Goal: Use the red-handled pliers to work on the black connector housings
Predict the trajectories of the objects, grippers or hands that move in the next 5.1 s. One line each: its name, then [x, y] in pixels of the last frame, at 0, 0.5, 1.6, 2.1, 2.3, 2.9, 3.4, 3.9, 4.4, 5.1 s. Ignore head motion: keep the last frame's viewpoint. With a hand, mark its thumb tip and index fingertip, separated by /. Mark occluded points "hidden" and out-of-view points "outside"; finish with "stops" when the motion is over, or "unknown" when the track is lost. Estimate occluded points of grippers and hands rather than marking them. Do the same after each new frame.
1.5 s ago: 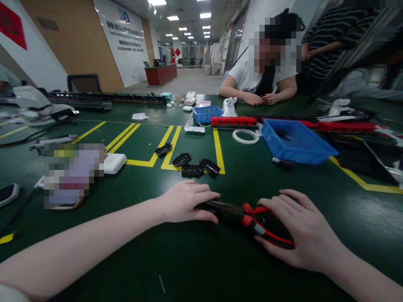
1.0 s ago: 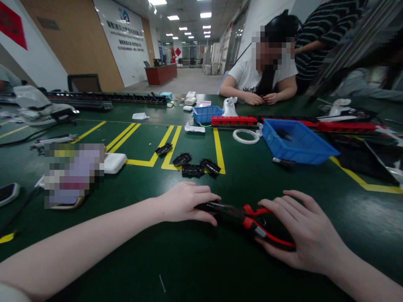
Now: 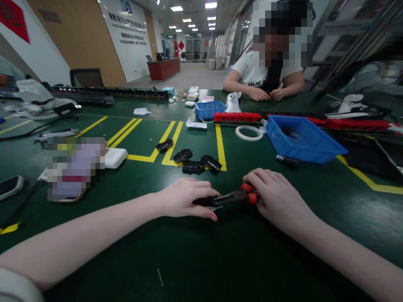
red-handled pliers: [246, 194] [230, 186] [234, 192] stops
left hand: [217, 220]/[221, 199] [218, 216]/[210, 203] [216, 225]/[212, 208] [216, 225]/[214, 209] [215, 229]/[215, 208] [214, 226]/[217, 199] [216, 229]/[214, 205] [215, 232]/[216, 206] [215, 225]/[217, 203] [215, 226]/[217, 202]
right hand: [260, 196]/[245, 185] [226, 199]/[225, 177] [237, 186]/[226, 178] [238, 183]/[232, 183] [238, 183]/[231, 182] [237, 183]/[232, 183] [237, 183]/[230, 182] [238, 183]/[231, 183] [239, 182]/[232, 180] [239, 183]/[232, 183]

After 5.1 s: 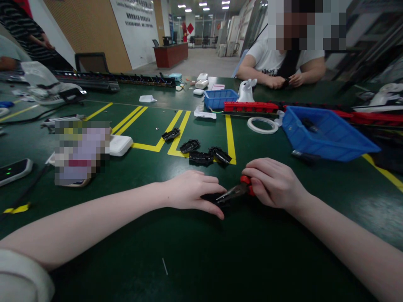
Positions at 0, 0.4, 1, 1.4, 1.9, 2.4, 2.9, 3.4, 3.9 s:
left hand: [223, 221]/[225, 196] [224, 222]/[224, 198] [223, 224]/[226, 198] [224, 219]/[226, 192] [223, 221]/[225, 193] [225, 223]/[222, 202] [222, 229]/[221, 203] [223, 224]/[224, 199] [223, 225]/[221, 203]

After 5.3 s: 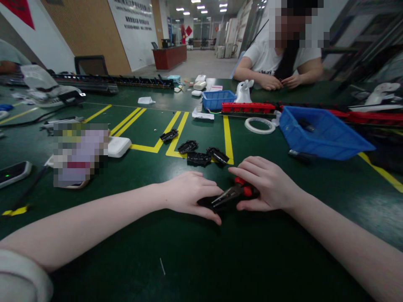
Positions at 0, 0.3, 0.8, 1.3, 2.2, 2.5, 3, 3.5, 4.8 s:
black connector housing: [209, 203] [210, 205] [210, 202] [209, 207] [208, 205] [209, 205] [208, 203] [208, 195] [209, 199]
left hand: [220, 226]/[217, 200] [220, 228]/[221, 200] [221, 226]/[217, 201] [220, 231]/[218, 206] [220, 227]/[209, 206] [220, 228]/[214, 206] [222, 224]/[211, 207] [223, 210]/[219, 205] [220, 222]/[224, 199]
right hand: [234, 202]/[230, 174] [233, 184]/[238, 181] [234, 185]/[237, 181] [234, 187]/[238, 182] [235, 185]/[237, 181] [236, 184]/[240, 182] [236, 184]/[237, 180] [236, 181]/[242, 182] [237, 180]/[242, 181]

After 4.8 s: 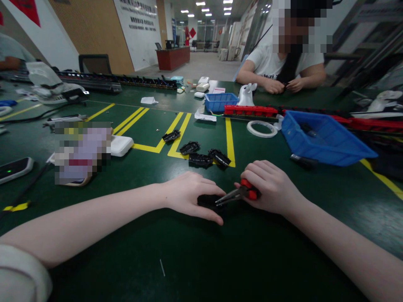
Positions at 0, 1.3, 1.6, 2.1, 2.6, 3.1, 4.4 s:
black connector housing: [210, 201] [211, 192] stops
left hand: [221, 225]/[225, 201] [223, 202]/[226, 182] [224, 203]/[226, 182] [224, 207]/[226, 183] [224, 208]/[225, 186] [225, 207]/[224, 189] [224, 205]/[222, 188]

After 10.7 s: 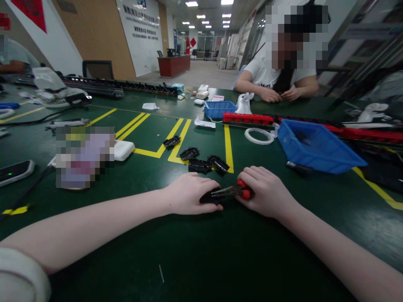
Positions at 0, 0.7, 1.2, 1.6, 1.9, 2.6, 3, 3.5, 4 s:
left hand: [222, 208]/[218, 194] [218, 210]/[228, 179] [221, 215]/[222, 182] [222, 213]/[220, 181] [223, 214]/[219, 182] [217, 220]/[226, 181] [222, 222]/[223, 180] stops

